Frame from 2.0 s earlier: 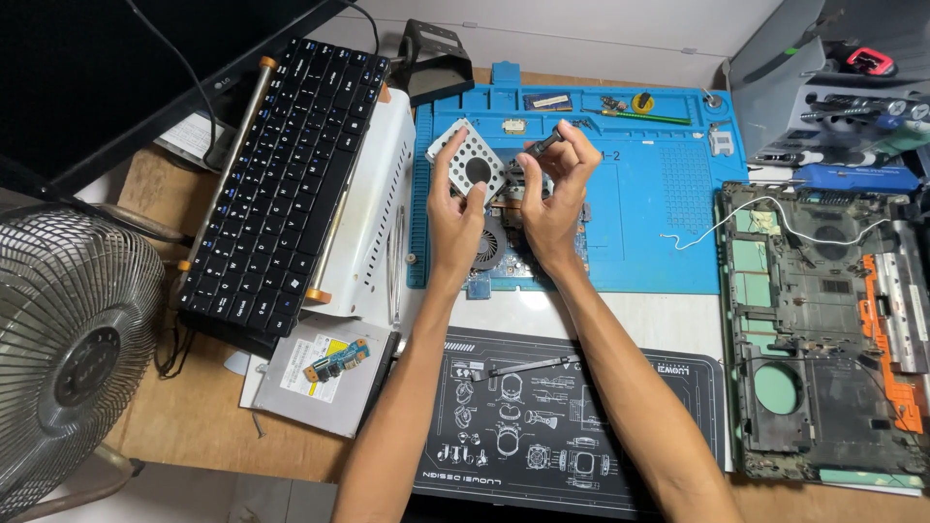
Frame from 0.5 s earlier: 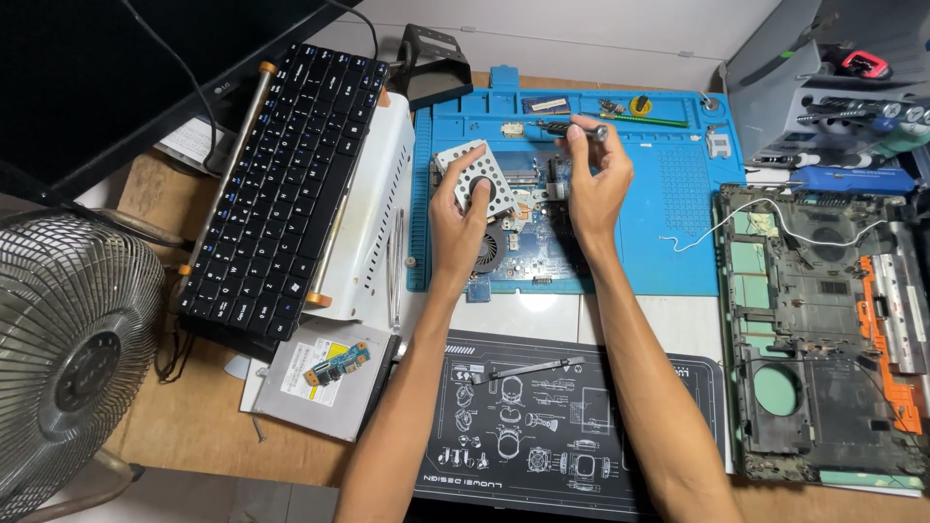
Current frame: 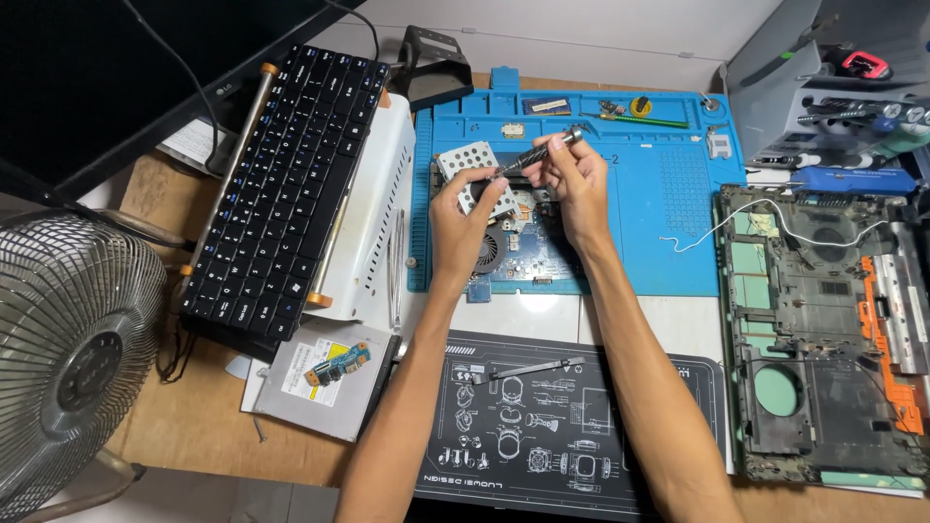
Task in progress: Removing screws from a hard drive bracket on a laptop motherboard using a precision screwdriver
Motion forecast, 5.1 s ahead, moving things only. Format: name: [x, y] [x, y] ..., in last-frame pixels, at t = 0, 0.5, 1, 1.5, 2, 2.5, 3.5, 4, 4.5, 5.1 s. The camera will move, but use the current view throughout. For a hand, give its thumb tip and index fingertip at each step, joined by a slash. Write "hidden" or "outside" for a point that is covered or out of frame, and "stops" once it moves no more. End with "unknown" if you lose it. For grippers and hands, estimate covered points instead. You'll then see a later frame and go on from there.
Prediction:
hard drive in perforated metal bracket: [475, 182] [475, 180] [477, 181] [478, 182] [477, 182] [476, 182] [476, 181] [476, 181] [481, 175] [513, 185]
black precision screwdriver: [533, 154] [536, 155] [538, 155] [536, 154] [535, 154] [537, 154] [528, 149] [535, 146] [573, 129] [588, 127]
left hand: [506, 180]/[498, 170] [495, 173]/[495, 174] [495, 172]/[491, 178] [494, 175]/[499, 181] [492, 176]/[500, 187] [490, 174]/[500, 186] [487, 172]/[495, 183] [492, 168]/[475, 144] [500, 193]/[446, 121] [516, 196]/[488, 174]
right hand: [554, 137]/[536, 139] [556, 136]/[538, 140] [558, 136]/[540, 138] [558, 136]/[539, 138] [556, 137]/[538, 139] [558, 137]/[538, 138] [532, 149]/[534, 130] [548, 142]/[547, 128] [591, 130]/[582, 119] [614, 128]/[601, 118]

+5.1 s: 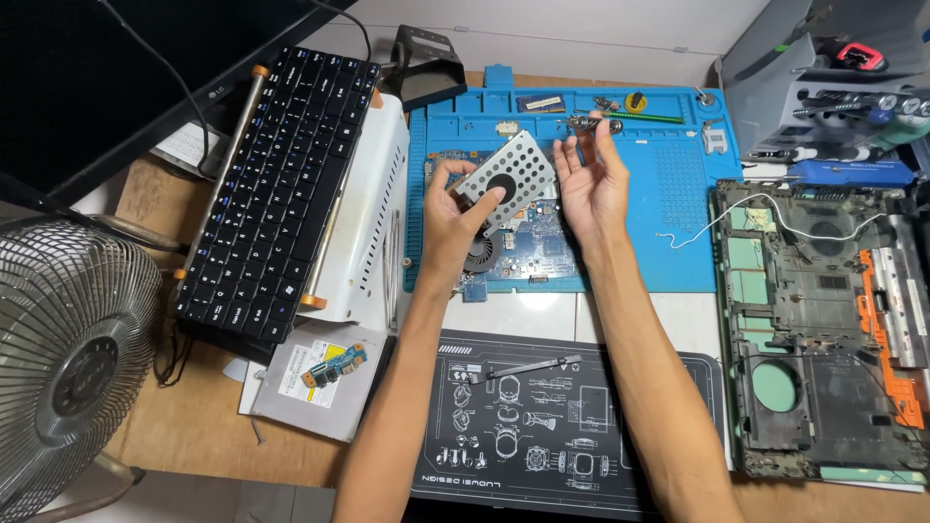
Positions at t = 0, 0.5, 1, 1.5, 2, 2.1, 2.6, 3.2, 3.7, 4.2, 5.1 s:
hard drive in perforated metal bracket: [506, 183] [485, 200] [468, 192] [461, 190] [458, 188] [458, 188] [464, 189] [467, 191] [448, 181] stops
black precision screwdriver: [581, 123] [582, 125] [577, 123] [561, 130] [547, 137] [543, 139] [557, 137] [534, 150] [526, 163] [516, 163] [509, 164]
left hand: [508, 194]/[480, 172] [498, 187]/[487, 180] [483, 165]/[480, 170] [465, 165]/[469, 159] [464, 170]/[463, 161] [466, 172]/[462, 162] [474, 175]/[480, 166] [480, 175]/[485, 173] [433, 161]/[428, 133] [417, 161]/[422, 137] [418, 162]/[422, 139]
right hand: [607, 124]/[594, 114] [609, 124]/[594, 113] [600, 124]/[588, 113] [586, 127]/[571, 115] [568, 132]/[559, 124] [562, 132]/[556, 127] [561, 135]/[570, 121] [532, 156]/[544, 138] [529, 163]/[532, 151] [519, 162]/[519, 154] [508, 167]/[537, 137]

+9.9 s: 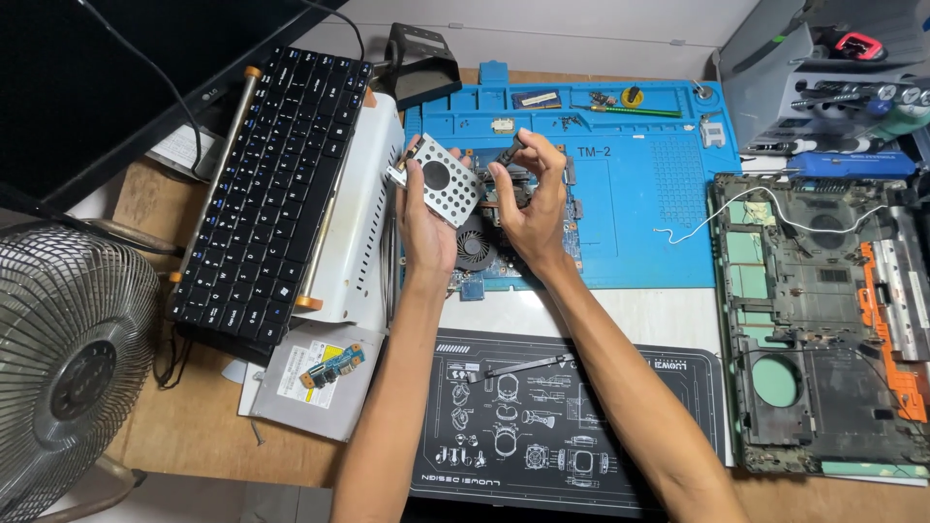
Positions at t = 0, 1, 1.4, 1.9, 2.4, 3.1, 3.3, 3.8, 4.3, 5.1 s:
black precision screwdriver: [504, 158] [505, 157] [507, 158] [507, 156] [508, 156] [508, 153] [507, 153] [507, 147] [518, 130] [508, 120]
left hand: [410, 163]/[416, 137] [409, 163]/[415, 137] [411, 164]/[416, 136] [427, 165]/[418, 138] [444, 175]/[420, 140] stops
right hand: [499, 166]/[526, 132] [496, 168]/[523, 132] [496, 167]/[524, 132] [497, 167]/[525, 129] [497, 164]/[526, 127] [496, 166]/[526, 126] [497, 167]/[525, 126] [498, 164]/[527, 120] [500, 160]/[534, 115] [499, 159]/[537, 115]

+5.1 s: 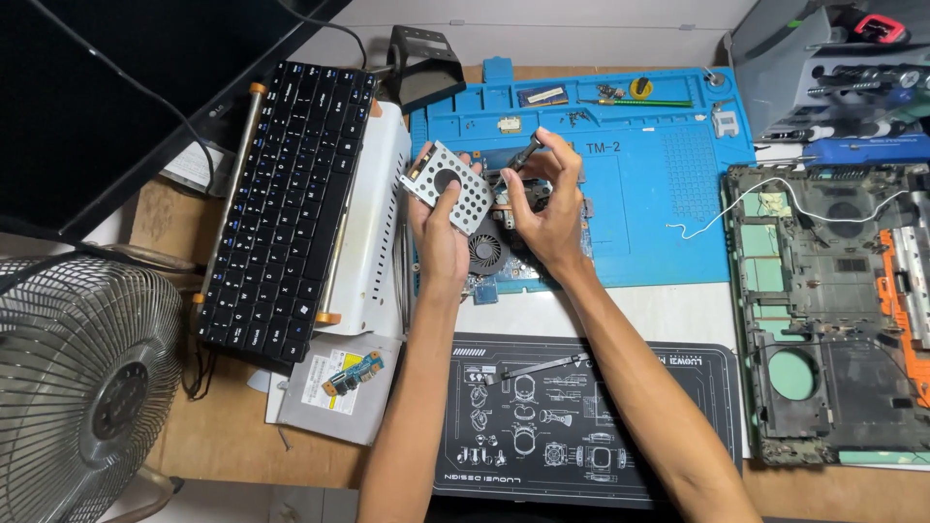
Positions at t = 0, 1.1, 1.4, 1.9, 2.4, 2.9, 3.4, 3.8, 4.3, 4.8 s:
hard drive in perforated metal bracket: [450, 187] [451, 189] [458, 190] [459, 191] [459, 191] [467, 200] [473, 198] [494, 192] stops
black precision screwdriver: [520, 160] [520, 222] [537, 223] [538, 224] [621, 190] [639, 177] [662, 203] [662, 203] [662, 203] [666, 164]
left hand: [456, 186]/[429, 147] [458, 186]/[432, 149] [465, 186]/[451, 156] [466, 185]/[455, 162] [467, 184]/[456, 164] [478, 192]/[465, 178] [469, 189]/[466, 184] [494, 188]/[488, 184] [485, 178]/[473, 190] [476, 178]/[469, 195]
right hand: [508, 169]/[545, 126] [506, 179]/[536, 138] [530, 165]/[581, 133] [540, 164]/[582, 127] [623, 132]/[623, 109] [639, 153]/[651, 152] [641, 162]/[679, 134] [534, 158]/[540, 135] [489, 201]/[506, 149] [661, 158]/[681, 147]

